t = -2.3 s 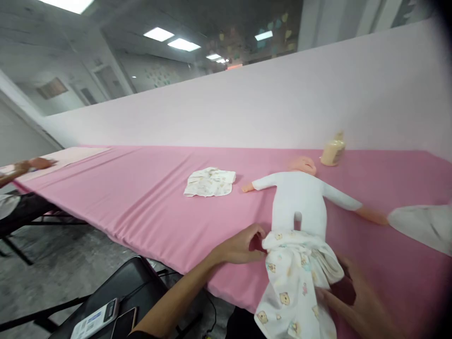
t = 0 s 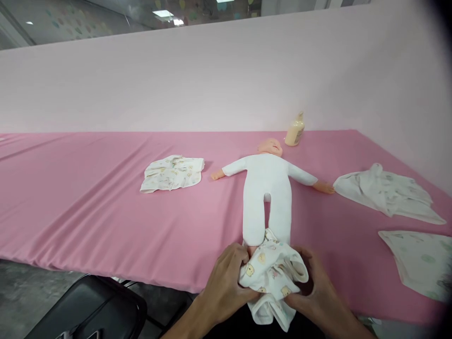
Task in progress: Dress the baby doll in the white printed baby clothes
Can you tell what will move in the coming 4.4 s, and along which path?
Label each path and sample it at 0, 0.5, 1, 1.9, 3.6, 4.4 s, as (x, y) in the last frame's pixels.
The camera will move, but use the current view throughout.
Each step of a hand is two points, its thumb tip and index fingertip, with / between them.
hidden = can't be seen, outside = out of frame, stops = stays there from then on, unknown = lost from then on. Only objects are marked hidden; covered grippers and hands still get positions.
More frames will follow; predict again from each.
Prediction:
white baby pants with bear print: (273, 275) (279, 288) (282, 292) (279, 296) (282, 228) (260, 223)
left hand: (258, 285)/(246, 271) (266, 294)/(247, 286) (271, 295)/(251, 284) (271, 286)/(258, 281) (264, 159)/(247, 175) (257, 134)/(240, 150)
right hand: (284, 291)/(288, 251) (283, 295)/(287, 270) (286, 290)/(284, 268) (283, 293)/(288, 282) unknown

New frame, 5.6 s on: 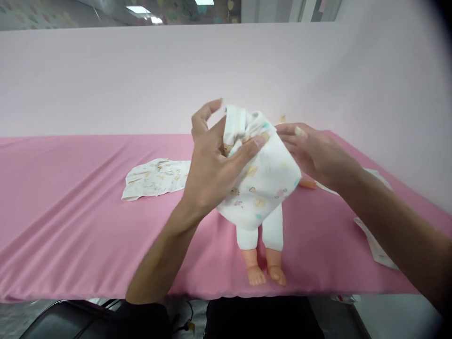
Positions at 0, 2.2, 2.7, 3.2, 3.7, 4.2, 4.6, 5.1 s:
white baby pants with bear print: (260, 171) hidden (108, 238) stops
white long-sleeved baby shirt: (374, 179) (374, 179) (392, 159) (301, 174) (272, 156) (265, 138) (265, 136) (259, 156)
right hand: (289, 134)/(274, 132) (374, 205)/(380, 193) (420, 146)/(408, 140) (312, 135)/(305, 108) (309, 169)/(314, 179) (342, 146)/(340, 147) (347, 127)/(341, 129) (261, 215)/(238, 223)

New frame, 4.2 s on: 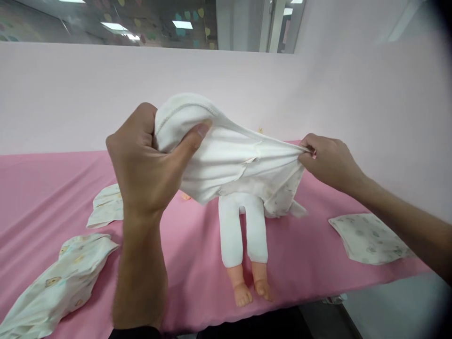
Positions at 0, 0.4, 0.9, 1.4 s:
white long-sleeved baby shirt: (237, 158) (236, 157) (233, 175) (267, 169)
left hand: (203, 130)/(165, 152) (198, 126)/(178, 144) (228, 129)/(230, 141) (246, 150)/(235, 131)
right hand: (308, 159)/(306, 161) (310, 142)/(305, 144) (241, 231)/(218, 243) (273, 84)/(274, 92)

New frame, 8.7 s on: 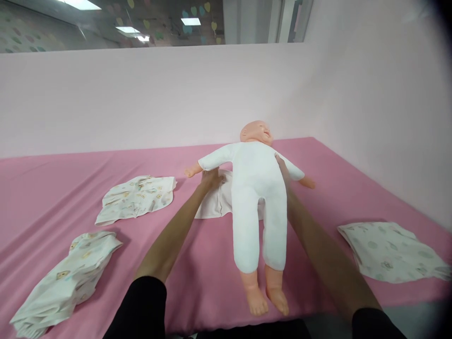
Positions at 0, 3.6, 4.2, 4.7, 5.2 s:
left hand: (222, 176)/(220, 169) (229, 182)/(228, 182) (214, 183)/(210, 182) (204, 179)/(203, 178) (203, 174)/(201, 172)

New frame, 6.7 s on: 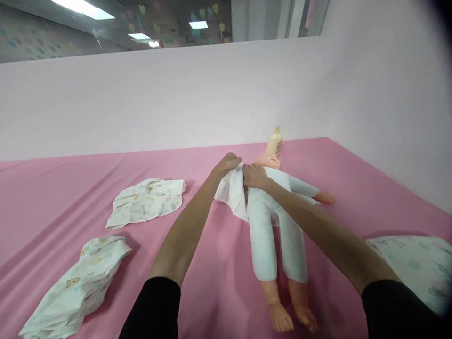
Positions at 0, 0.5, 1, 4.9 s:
white long-sleeved baby shirt: (235, 193) (236, 197) (235, 186) (298, 202)
left hand: (239, 164)/(233, 164) (243, 170)/(239, 172) (309, 188)/(309, 181) (322, 182)/(316, 176)
right hand: (248, 181)/(245, 172) (249, 183)/(249, 175) (339, 203)/(335, 204) (314, 174)/(318, 179)

